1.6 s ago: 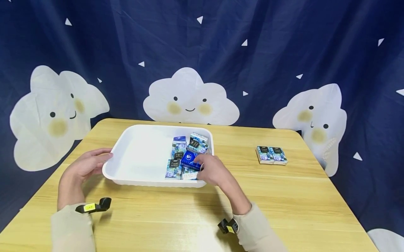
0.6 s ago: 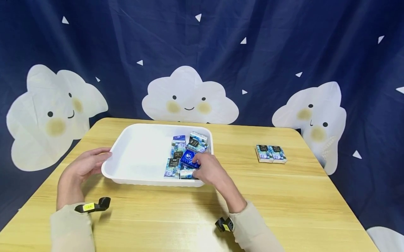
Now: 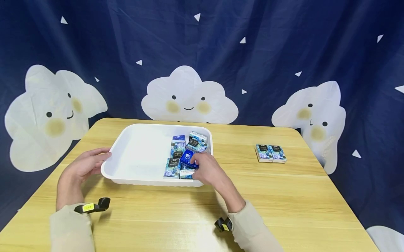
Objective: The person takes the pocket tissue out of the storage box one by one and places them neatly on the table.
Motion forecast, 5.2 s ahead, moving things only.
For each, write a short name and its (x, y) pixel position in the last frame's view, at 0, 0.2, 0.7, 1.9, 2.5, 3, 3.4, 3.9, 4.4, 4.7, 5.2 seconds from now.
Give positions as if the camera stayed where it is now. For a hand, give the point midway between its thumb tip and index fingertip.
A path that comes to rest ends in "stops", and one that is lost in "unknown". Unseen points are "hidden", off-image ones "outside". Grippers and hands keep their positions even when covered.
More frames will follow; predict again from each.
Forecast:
blue floral tissue pack with black label: (188, 173) (188, 173) (188, 172) (198, 158) (224, 148) (233, 150) (235, 154) (234, 158) (235, 158) (232, 159) (227, 163)
right hand: (192, 171) (193, 172) (192, 175) (201, 158) (227, 148) (236, 150) (237, 153) (237, 157) (238, 156) (234, 160) (228, 166)

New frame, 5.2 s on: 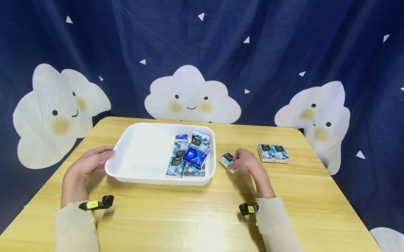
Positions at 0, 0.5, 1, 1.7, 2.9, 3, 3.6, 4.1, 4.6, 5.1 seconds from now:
blue floral tissue pack with black label: (229, 162) (232, 162) (236, 161) (244, 157) (251, 152) stops
right hand: (231, 165) (234, 165) (233, 158) (243, 155) (240, 153) stops

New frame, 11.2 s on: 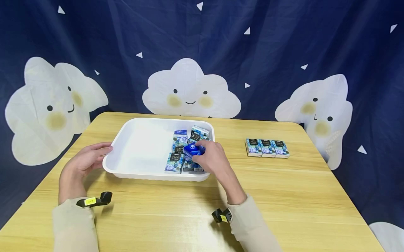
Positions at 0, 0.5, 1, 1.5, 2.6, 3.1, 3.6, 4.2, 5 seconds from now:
dark blue tissue pack: (194, 150) (204, 144) (217, 138) (224, 141) (229, 151) (229, 151) (229, 151) (228, 152) (233, 148)
right hand: (193, 151) (202, 144) (215, 138) (223, 140) (228, 150) (229, 151) (224, 150) (219, 152) (224, 149)

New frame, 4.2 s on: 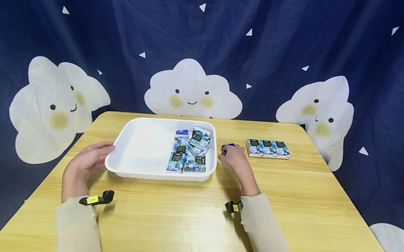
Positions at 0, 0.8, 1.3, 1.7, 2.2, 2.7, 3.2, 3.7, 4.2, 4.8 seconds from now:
dark blue tissue pack: (230, 152) (235, 148) (239, 147) stops
right hand: (220, 152) (225, 150) (229, 148) (229, 149) (229, 149) (230, 148) (230, 148) (226, 141) (218, 138) (210, 139)

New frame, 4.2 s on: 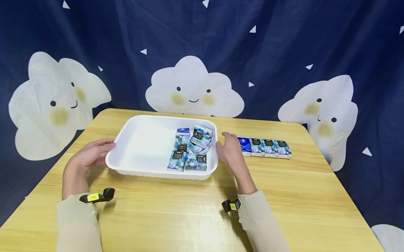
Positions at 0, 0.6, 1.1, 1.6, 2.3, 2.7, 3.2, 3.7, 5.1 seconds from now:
blue floral tissue pack with black label: (202, 138) (202, 138) (202, 138) (201, 138) (200, 140) (199, 141) (199, 142) (199, 145) (213, 139)
right hand: (219, 137) (211, 138) (207, 143) (204, 144) (200, 147) (199, 145) (199, 143) (200, 147) (217, 143)

